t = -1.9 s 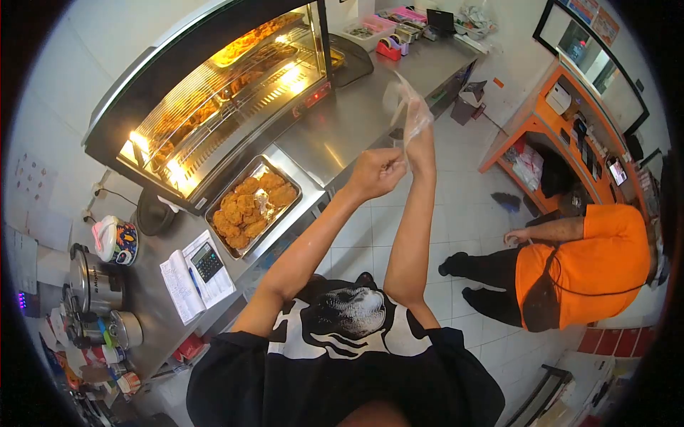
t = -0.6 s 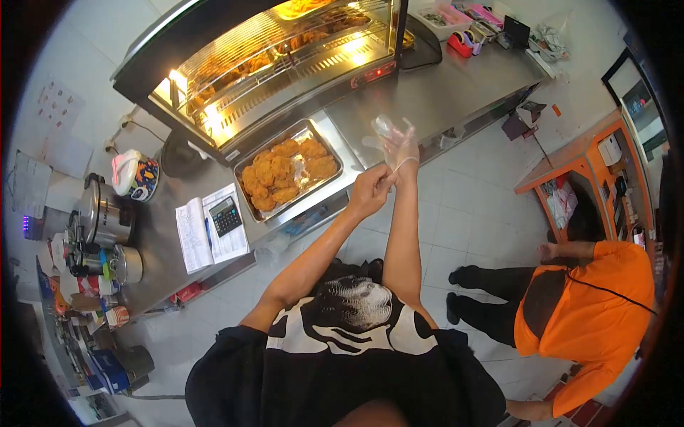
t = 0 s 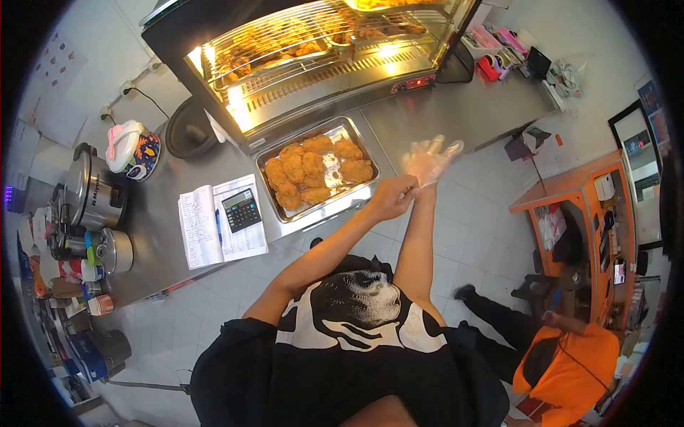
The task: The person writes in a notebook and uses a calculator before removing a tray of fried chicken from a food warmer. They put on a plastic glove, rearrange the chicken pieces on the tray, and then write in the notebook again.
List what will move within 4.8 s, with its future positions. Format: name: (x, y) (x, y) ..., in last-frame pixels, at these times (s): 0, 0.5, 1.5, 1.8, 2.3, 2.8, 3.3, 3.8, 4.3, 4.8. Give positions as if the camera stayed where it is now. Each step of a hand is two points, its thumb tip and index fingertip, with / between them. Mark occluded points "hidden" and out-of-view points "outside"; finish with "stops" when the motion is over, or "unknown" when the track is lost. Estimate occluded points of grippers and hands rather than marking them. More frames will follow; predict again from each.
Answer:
clear plastic glove: (430, 160) (406, 161) (341, 142) (358, 130) (359, 132) (359, 148) (364, 159) (334, 161) (307, 155) (303, 153)
fried chicken piece: (347, 149) (347, 149) (328, 143) (339, 132) stops
left hand: (417, 191)/(412, 191) (385, 201)/(381, 202) (308, 265)/(313, 272) (340, 281)/(341, 283) (315, 284)/(317, 284) (311, 297)/(314, 296) (300, 295)/(302, 294) (301, 295)/(303, 294) (306, 296)/(307, 295) (310, 291)/(312, 290)
right hand: (448, 142)/(436, 131) (425, 143)/(415, 129) (326, 146)/(324, 129) (344, 135)/(338, 127) (345, 134)/(342, 130) (348, 151)/(342, 148) (349, 160)/(344, 158) (322, 170)/(327, 160) (290, 167)/(297, 151) (292, 168)/(290, 152)

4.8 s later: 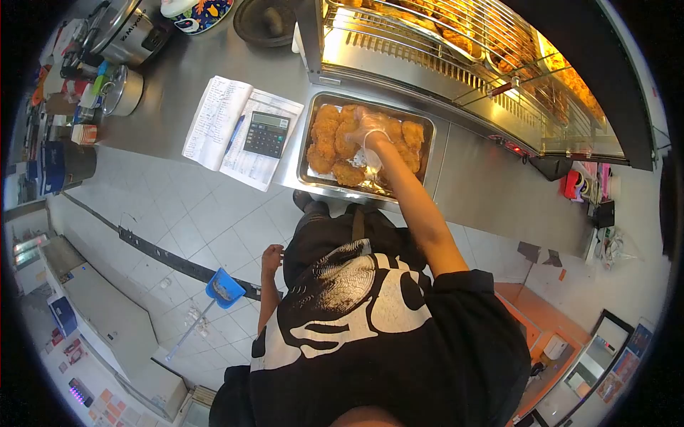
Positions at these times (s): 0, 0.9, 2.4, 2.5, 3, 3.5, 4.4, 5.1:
clear plastic glove: (369, 128) (377, 128) (414, 147) (429, 161) (357, 172) (389, 177) (370, 134) (404, 117)
fried chicken piece: (347, 174) (347, 174) (347, 174) (347, 174) (343, 169) (378, 174) hidden hidden
fried chicken piece: (346, 139) (346, 139) (391, 145) (393, 144) (393, 144) (393, 144) hidden hidden
fried chicken piece: (328, 115) (328, 115) (328, 115) (328, 115) (328, 115) (328, 115) (376, 122) hidden
fried chicken piece: (324, 130) (324, 130) (324, 130) (324, 130) (324, 130) (324, 130) (324, 130) (388, 121)
left hand: (280, 247)/(282, 246) (272, 243)/(274, 242) (272, 255)/(275, 253) (280, 260)/(283, 258) (266, 240)/(269, 239) (282, 252)/(284, 250) (283, 262)/(284, 262) (275, 266)/(276, 264)
right hand: (347, 136)/(357, 117) (360, 129)/(353, 110) (392, 158)/(390, 131) (406, 165)/(407, 141) (333, 178)/(343, 160) (365, 177)/(369, 167) (347, 135)/(353, 116) (376, 124)/(382, 106)

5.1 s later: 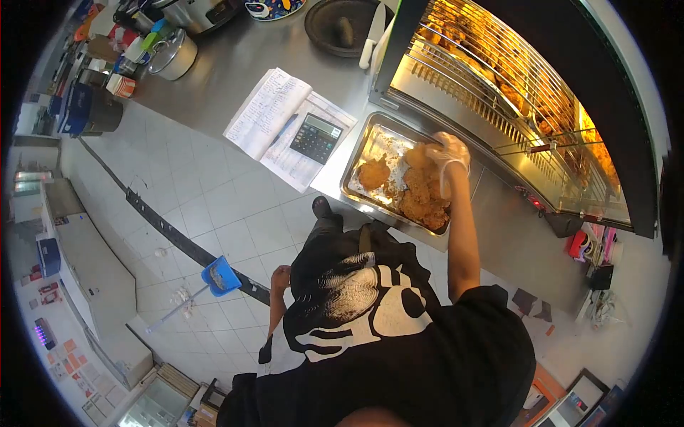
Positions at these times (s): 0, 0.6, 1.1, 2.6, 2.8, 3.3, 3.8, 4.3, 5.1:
metal tray of fried chicken: (400, 173) (400, 173) (408, 176) (439, 150) (451, 122) (496, 99) (509, 58) (512, 53) (512, 53)
clear plastic glove: (450, 155) (422, 176) (452, 197) (552, 153) (548, 103) (554, 130) (543, 165) (529, 160) (427, 85)
sliding glass warmer door: (566, 160) (566, 160) (566, 160) (566, 160) (566, 160) (566, 160) (566, 160) (577, 169) (502, 107)
fried chicken piece: (436, 155) (457, 166) (457, 166) hidden hidden hidden hidden hidden hidden
left hand: (289, 267)/(290, 265) (283, 242)/(285, 242) (340, 180)/(337, 176) (347, 192)/(347, 189) (401, 191)/(394, 185) (485, 118)/(475, 110) (457, 6)/outside (389, 197)/(387, 179) (418, 187)/(396, 150)
right hand: (424, 155)/(433, 140) (408, 172)/(420, 152) (447, 183)/(460, 171) (556, 131)/(548, 134) (542, 88)/(540, 86) (566, 117)/(565, 103) (554, 147)/(561, 143) (540, 139)/(552, 138) (419, 70)/(438, 52)

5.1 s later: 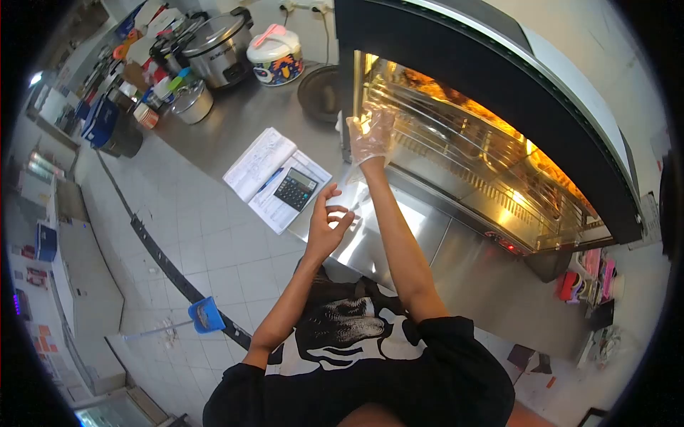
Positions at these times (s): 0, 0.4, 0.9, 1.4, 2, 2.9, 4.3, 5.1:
blue pen: (269, 180) (269, 180) (269, 180) (269, 180) (269, 180) (269, 180) (270, 180) (277, 156)
clear plastic glove: (371, 136) (375, 132) (306, 184) (218, 215) (230, 190) (333, 142) stops
sliding glass warmer door: (433, 144) (409, 140) (397, 133) stops
left hand: (353, 214)/(335, 185) (330, 194)/(303, 160) (262, 208)/(244, 179) (198, 207)/(194, 205) (211, 170)/(214, 167) (258, 149)/(260, 147) (265, 156)/(273, 146) (268, 162)/(276, 152)
right hand: (353, 121)/(368, 105) (332, 116)/(348, 101) (262, 165)/(268, 154) (187, 207)/(187, 197) (204, 186)/(209, 167) (295, 152)/(294, 150) (269, 176)/(270, 179) (283, 144)/(285, 145)

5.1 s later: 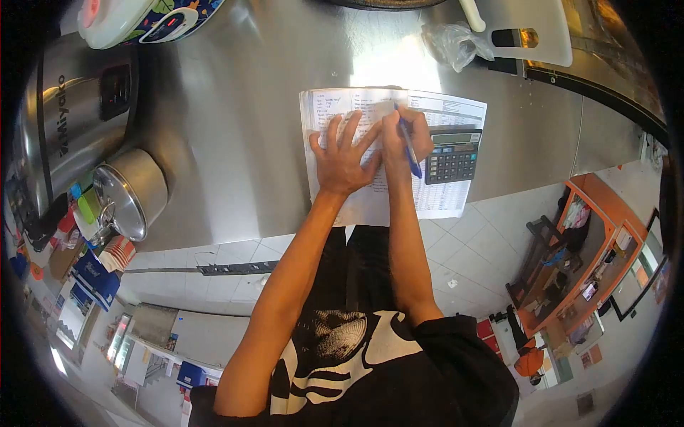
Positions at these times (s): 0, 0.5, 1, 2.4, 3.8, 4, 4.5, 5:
blue pen: (408, 144) (404, 140) (403, 141) (443, 123) hidden hidden (417, 70) (417, 70)
clear plastic glove: (457, 45) (457, 45) (457, 45) (457, 45) (482, 180) (486, 185) (524, 222) (532, 233)
left hand: (378, 153)/(378, 127) (380, 153)/(377, 128) (380, 152)/(377, 127) (382, 153)/(382, 127) (484, 303)/(483, 310) (484, 323)/(483, 331) (493, 335)/(489, 339) (497, 335)/(493, 333)
right hand: (395, 113)/(400, 111) (391, 110)/(396, 109) (391, 110)/(396, 108) (433, 124)/(437, 136) (549, 256)/(534, 241) (539, 260)/(530, 244) (556, 326)/(556, 289) (583, 314)/(571, 242)

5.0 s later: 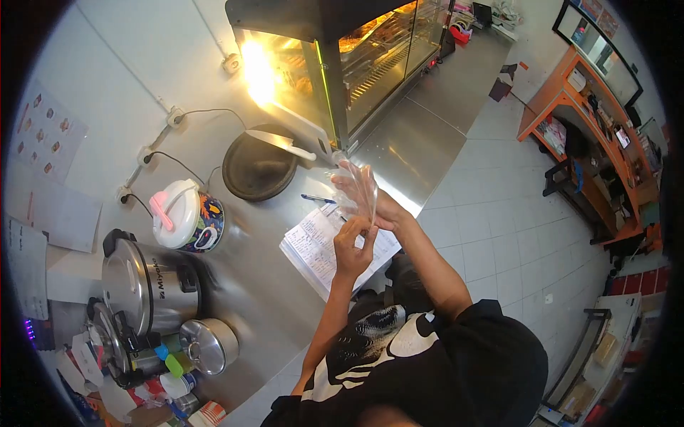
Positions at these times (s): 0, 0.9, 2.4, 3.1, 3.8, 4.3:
clear plastic glove: (357, 189) (394, 173) (385, 151) (367, 173) (361, 152) (371, 140)
left hand: (374, 225)/(371, 227) (420, 180)/(420, 181) (392, 157)/(385, 148) (371, 186)/(372, 189) (401, 159)/(396, 165) (419, 153)/(416, 158)
right hand: (372, 164)/(339, 171) (406, 142)/(382, 155) (376, 141)/(373, 134) (377, 194)/(353, 180) (361, 149)/(344, 145) (365, 123)/(349, 123)

